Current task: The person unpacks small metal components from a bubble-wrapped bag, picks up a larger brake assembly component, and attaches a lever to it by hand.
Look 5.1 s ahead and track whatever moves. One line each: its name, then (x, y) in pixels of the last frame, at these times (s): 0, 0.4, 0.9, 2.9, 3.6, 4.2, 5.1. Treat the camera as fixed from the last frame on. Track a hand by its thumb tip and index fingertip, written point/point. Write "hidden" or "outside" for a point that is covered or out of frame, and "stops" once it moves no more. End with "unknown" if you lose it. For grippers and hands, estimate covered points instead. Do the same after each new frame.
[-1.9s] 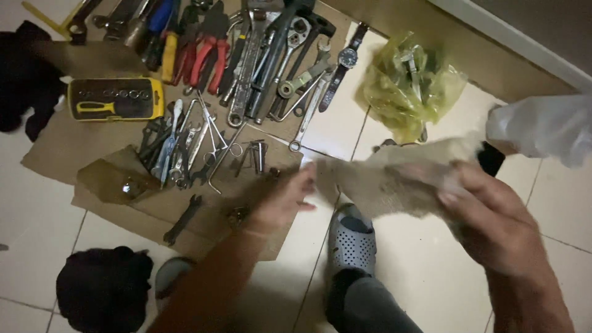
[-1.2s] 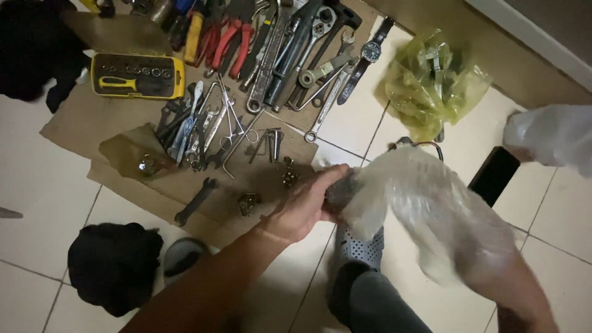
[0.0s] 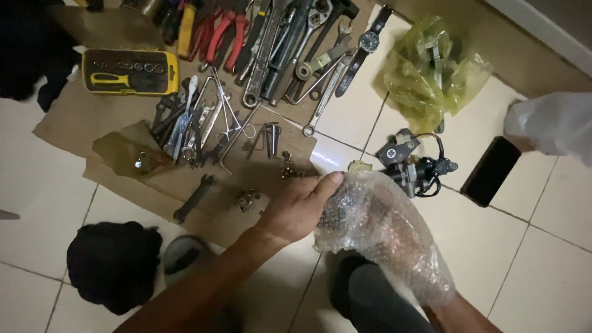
clear bubble-wrap bag: (384, 231) (380, 227) (343, 182) (285, 227) (289, 230) (308, 244) (257, 235)
small black component: (339, 205) (332, 197) (411, 192) (342, 158) stops
left hand: (340, 168)/(329, 210) (304, 164)/(306, 193) (250, 189)/(241, 163) (211, 199)/(244, 179) (298, 291)/(305, 287) (277, 224)/(289, 229) (251, 224)/(258, 211)

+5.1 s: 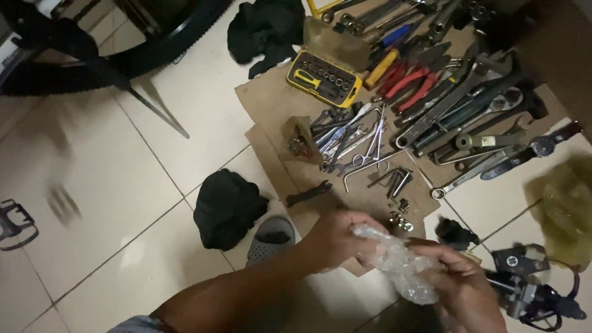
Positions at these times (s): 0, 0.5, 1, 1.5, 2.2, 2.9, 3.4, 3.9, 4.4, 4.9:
clear bubble-wrap bag: (396, 262) (380, 241) (373, 226) (333, 226) (268, 190) stops
small yellow-brown plastic parts bag: (300, 141) (300, 141) (300, 141) (300, 141) (300, 141) (300, 141) (304, 141) (324, 159) (343, 225) (340, 224)
bunch of small screws and washers: (356, 221) (356, 221) (356, 221) (356, 221) (356, 221) (342, 223) (344, 222) (355, 223) (358, 230) hidden
left hand: (382, 248)/(386, 240) (376, 230)/(372, 228) (370, 214)/(367, 217) (335, 216)/(320, 219) (316, 209)/(308, 191) (332, 216)/(335, 207) (303, 142)/(284, 150) (320, 172)/(305, 162) (336, 229)/(327, 217) (330, 228)/(323, 213)
right hand: (418, 280)/(410, 252) (426, 258)/(399, 245) (389, 286)/(400, 232) (411, 275)/(412, 266) (357, 269)/(359, 234) (342, 238)/(344, 212) (343, 226)/(339, 212) (359, 238)/(360, 226) (360, 248)/(360, 235) (378, 222)/(368, 210)

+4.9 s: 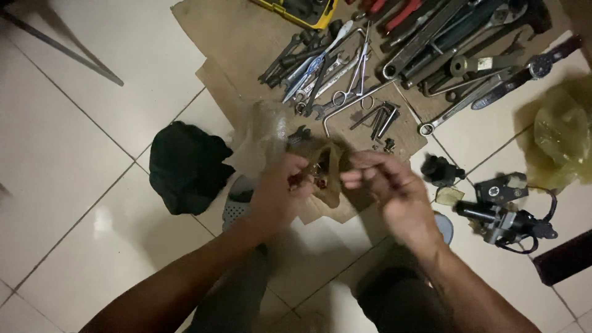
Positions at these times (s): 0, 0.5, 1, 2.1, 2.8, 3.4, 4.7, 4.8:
small yellow-brown plastic parts bag: (322, 174) (298, 140) (300, 133) (310, 158) (284, 124) (299, 140) (319, 158) (310, 150)
left hand: (312, 181)/(303, 164) (292, 145)/(286, 131) (290, 137)/(284, 123) (306, 170)/(296, 157) (267, 133)/(262, 117) (288, 143)/(281, 131) (302, 166)/(301, 149) (291, 156)/(289, 139)
right hand: (368, 170)/(356, 157) (331, 188)/(337, 167) (317, 187)/(327, 161) (324, 171)/(318, 159) (333, 175)/(334, 163) (334, 186)/(336, 177) (379, 163)/(372, 155) (378, 166)/(372, 159)

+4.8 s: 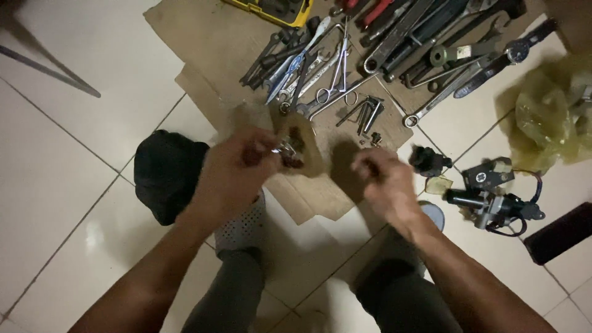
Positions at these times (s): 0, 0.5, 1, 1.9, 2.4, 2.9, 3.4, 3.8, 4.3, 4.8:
small yellow-brown plastic parts bag: (296, 148) (270, 127) (270, 130) (306, 151) (333, 178) (329, 182) (342, 186) (340, 186) (342, 185) (327, 185)
left hand: (276, 155)/(272, 138) (253, 134)/(249, 120) (251, 133)/(247, 120) (289, 156)/(282, 152) (318, 187)/(310, 175) (318, 191)/(311, 175) (328, 195)/(321, 176) (329, 195)/(320, 176) (331, 194)/(316, 185) (313, 197)/(307, 180)
right hand: (364, 160)/(358, 152) (334, 188)/(335, 168) (302, 172)/(305, 152) (353, 170)/(352, 159) (352, 190)/(348, 182) (370, 175)/(383, 155) (366, 165)/(374, 154) (383, 162)/(383, 154) (379, 177)/(379, 167) (369, 163)/(372, 157)

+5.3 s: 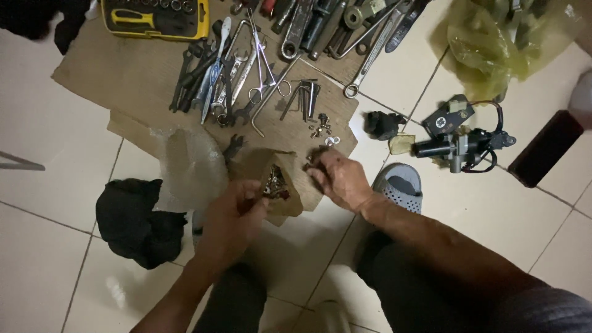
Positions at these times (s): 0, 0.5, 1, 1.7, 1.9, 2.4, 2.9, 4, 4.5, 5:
bunch of small screws and nuts: (322, 131) (318, 138) (314, 142) (309, 163) (308, 165) (308, 165) (308, 169) (305, 168) (285, 203) hidden
right hand: (315, 171)/(319, 168) (312, 142)/(324, 135) (312, 143)/(318, 133) (312, 157)/(318, 151) (325, 132)/(331, 118) (319, 122)/(323, 110) (310, 161)/(312, 155) (308, 181)/(304, 172) (290, 212)/(272, 199) (326, 156)/(328, 145)

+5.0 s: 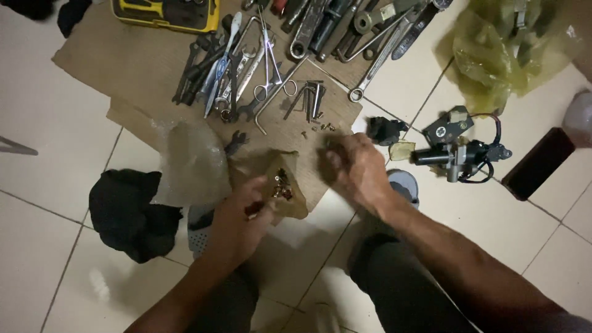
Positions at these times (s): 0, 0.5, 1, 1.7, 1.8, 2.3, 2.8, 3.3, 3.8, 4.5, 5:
right hand: (329, 158)/(331, 147) (329, 153)/(336, 145) (281, 202)/(277, 199) (294, 141)/(331, 120) (297, 136)/(328, 120) (307, 150)/(308, 130) (316, 160)/(316, 146) (280, 215)/(273, 209) (320, 127)/(323, 113) (302, 204)/(288, 200) (324, 186)/(312, 178)

